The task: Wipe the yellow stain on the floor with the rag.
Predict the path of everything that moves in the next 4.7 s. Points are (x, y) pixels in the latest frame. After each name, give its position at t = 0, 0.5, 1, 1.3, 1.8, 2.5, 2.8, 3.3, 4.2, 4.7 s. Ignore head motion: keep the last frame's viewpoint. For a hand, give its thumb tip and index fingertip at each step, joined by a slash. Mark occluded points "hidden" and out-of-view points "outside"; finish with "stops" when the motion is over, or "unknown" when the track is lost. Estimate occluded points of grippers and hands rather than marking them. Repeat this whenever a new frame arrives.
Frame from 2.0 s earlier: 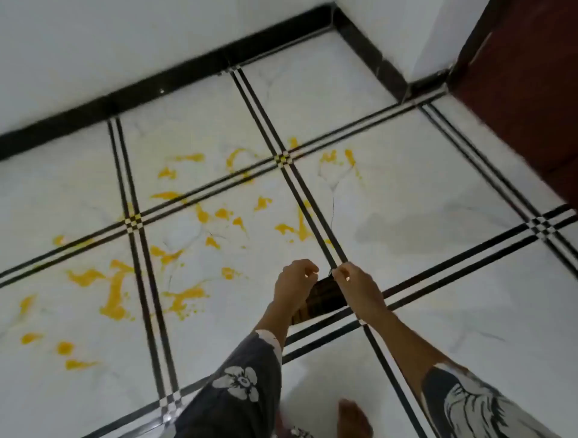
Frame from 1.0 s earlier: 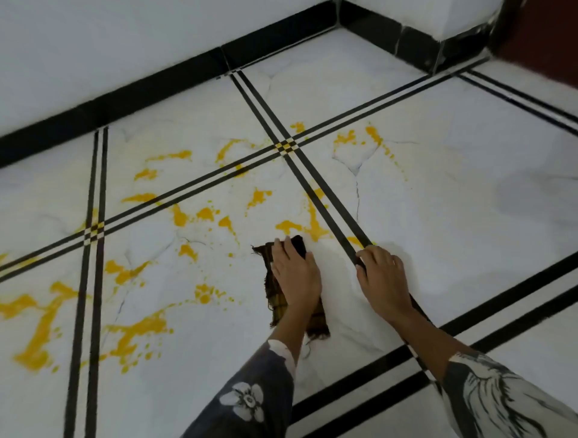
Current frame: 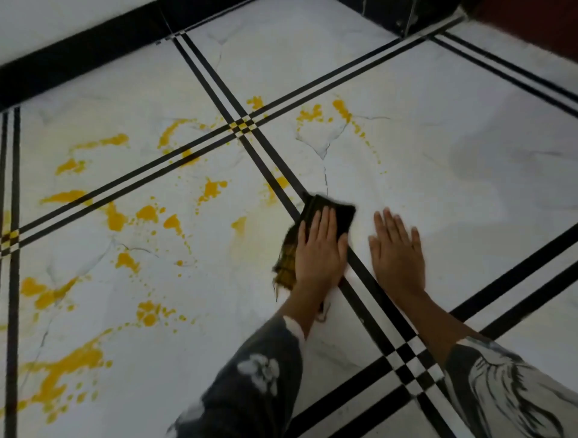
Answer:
dark plaid rag: (313, 247) (315, 244) (339, 258) (325, 246) (346, 242) (391, 247) (337, 213) (346, 176) (349, 167) (338, 139)
left hand: (345, 231)/(331, 207) (345, 230)/(329, 206) (376, 246)/(356, 222) (353, 230)/(334, 209) (375, 227)/(356, 205) (427, 240)/(410, 223) (364, 195)/(343, 179) (370, 161)/(353, 149) (373, 152)/(362, 150) (361, 117)/(351, 122)
right hand: (373, 237)/(380, 217) (373, 238)/(379, 217) (394, 230)/(397, 212) (461, 224)/(467, 205) (470, 219)/(475, 199) (445, 201)/(439, 182) (426, 182)/(425, 170) (423, 182)/(428, 163) (401, 145)/(402, 140) (374, 113)/(377, 107)

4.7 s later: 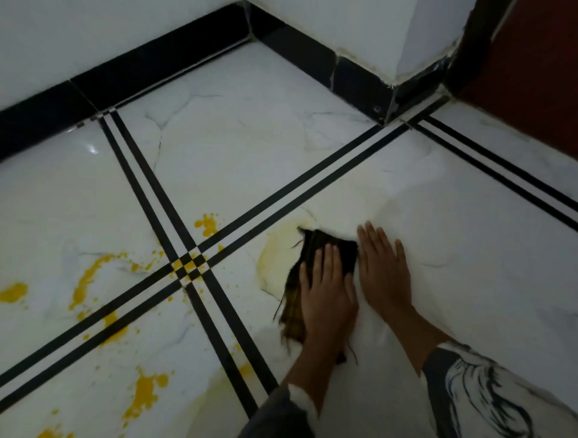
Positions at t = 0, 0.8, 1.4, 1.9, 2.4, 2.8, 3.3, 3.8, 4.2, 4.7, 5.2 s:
dark plaid rag: (319, 289) (237, 289) (273, 361) outside outside (122, 426) (142, 401) (232, 391) (234, 393) (248, 339) (238, 362)
left hand: (347, 267)/(333, 253) (253, 262)/(233, 244) (297, 334)/(272, 311) (232, 429)/(207, 399) outside/(159, 419) (144, 390)/(124, 362) (169, 369)/(148, 341) (208, 366)/(231, 348) (144, 368)/(126, 348) (158, 375)/(132, 345) (157, 378)/(131, 346)
right hand: (363, 250)/(363, 230) (352, 252)/(362, 224) (356, 266)/(362, 238) (351, 329)/(366, 298) (247, 372)/(258, 328) (247, 370)/(258, 325) (247, 367)/(259, 326) (289, 352)/(298, 311) (248, 342)/(267, 292) (206, 338)/(228, 299) (203, 369)/(207, 340)

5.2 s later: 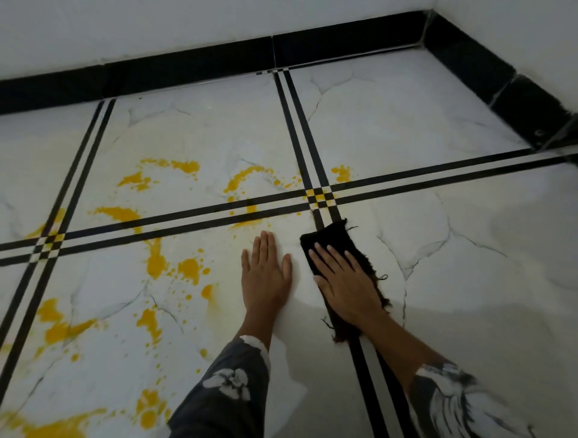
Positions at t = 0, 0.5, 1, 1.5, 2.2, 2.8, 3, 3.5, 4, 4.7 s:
dark plaid rag: (343, 279) (340, 277) (343, 276) (349, 217) (381, 198) (342, 179) (322, 179) (332, 204) (346, 242) (325, 222)
left hand: (287, 255)/(267, 230) (284, 257)/(271, 245) (285, 253)/(265, 231) (302, 228)/(289, 206) (303, 225)/(288, 205) (303, 226)/(288, 204) (303, 226)/(289, 204) (304, 226)/(288, 203) (303, 226)/(283, 203) (280, 239)/(252, 225)
right hand: (318, 268)/(317, 256) (317, 266)/(316, 246) (313, 262)/(315, 244) (322, 209)/(322, 189) (356, 183)/(363, 165) (318, 179)/(313, 163) (298, 175)/(297, 159) (303, 204)/(303, 188) (316, 227)/(320, 217) (297, 214)/(297, 208)

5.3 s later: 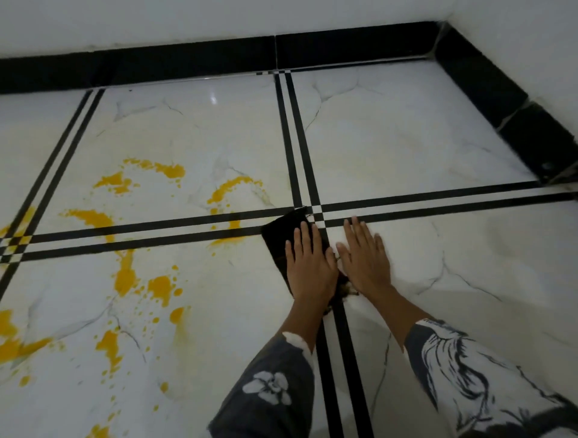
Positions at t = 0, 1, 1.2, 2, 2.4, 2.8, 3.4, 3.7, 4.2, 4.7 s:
dark plaid rag: (303, 257) (265, 225) (257, 206) (268, 187) (247, 186) (232, 194) (207, 234) (243, 233) (224, 320) (200, 373)
left hand: (327, 245)/(308, 222) (279, 214)/(274, 194) (269, 195)/(264, 178) (276, 176)/(277, 160) (256, 178)/(256, 160) (241, 185)/(238, 167) (217, 218)/(203, 203) (255, 218)/(245, 201) (238, 306)/(227, 281) (212, 355)/(200, 328)
right hand: (339, 241)/(350, 216) (295, 202)/(307, 182) (298, 202)/(307, 182) (300, 202)/(306, 182) (299, 202)/(306, 181) (300, 203)/(306, 182) (300, 203)/(307, 182) (299, 204)/(306, 183) (287, 256)/(297, 235) (266, 281)/(278, 253)

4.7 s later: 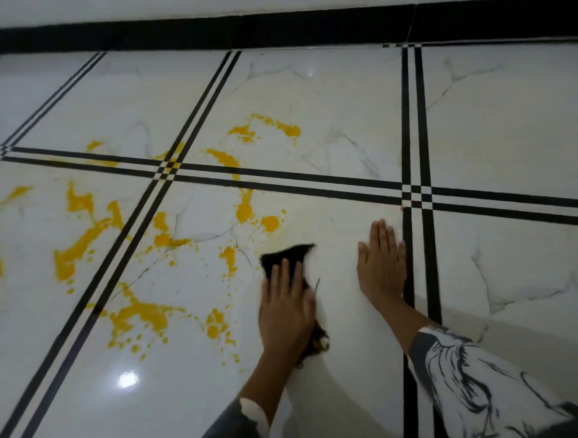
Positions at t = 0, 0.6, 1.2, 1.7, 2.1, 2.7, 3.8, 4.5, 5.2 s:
dark plaid rag: (293, 301) (279, 274) (269, 253) (267, 273) (253, 308) (218, 356) (270, 253) (235, 218) (242, 239)
left hand: (306, 289)/(297, 266) (295, 260)/(286, 239) (278, 241)/(272, 220) (275, 261)/(269, 239) (261, 299)/(254, 276) (228, 342)/(211, 320) (281, 244)/(279, 222) (243, 206)/(235, 189) (264, 233)/(246, 210)
right hand: (362, 243)/(379, 221) (326, 234)/(337, 214) (326, 236)/(338, 214) (326, 242)/(338, 220) (302, 270)/(313, 246) (283, 299)/(297, 270) (312, 225)/(316, 203) (311, 218)/(314, 197) (310, 219)/(314, 197)

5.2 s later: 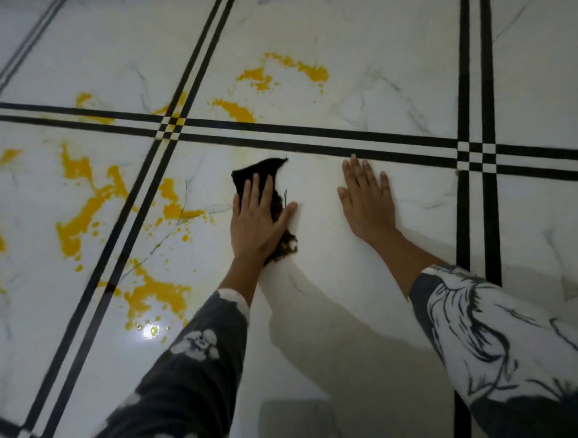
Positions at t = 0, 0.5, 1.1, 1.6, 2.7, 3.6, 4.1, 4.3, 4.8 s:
dark plaid rag: (264, 210) (340, 200) (344, 203) (338, 175) (336, 175) (293, 157) (251, 143) (226, 116) (226, 119)
left hand: (290, 203)/(267, 175) (317, 183)/(345, 180) (292, 188)/(280, 162) (291, 188)/(279, 162) (278, 168)/(262, 147) (250, 149)/(223, 145) (242, 155)/(223, 146) (240, 149)/(213, 148) (230, 146)/(205, 145)
right hand: (344, 186)/(349, 158) (408, 195)/(417, 171) (327, 180)/(350, 156) (322, 158)/(330, 133) (318, 155)/(322, 132) (275, 144)/(285, 125) (235, 146)/(225, 135) (210, 117)/(196, 104) (212, 118)/(199, 104)

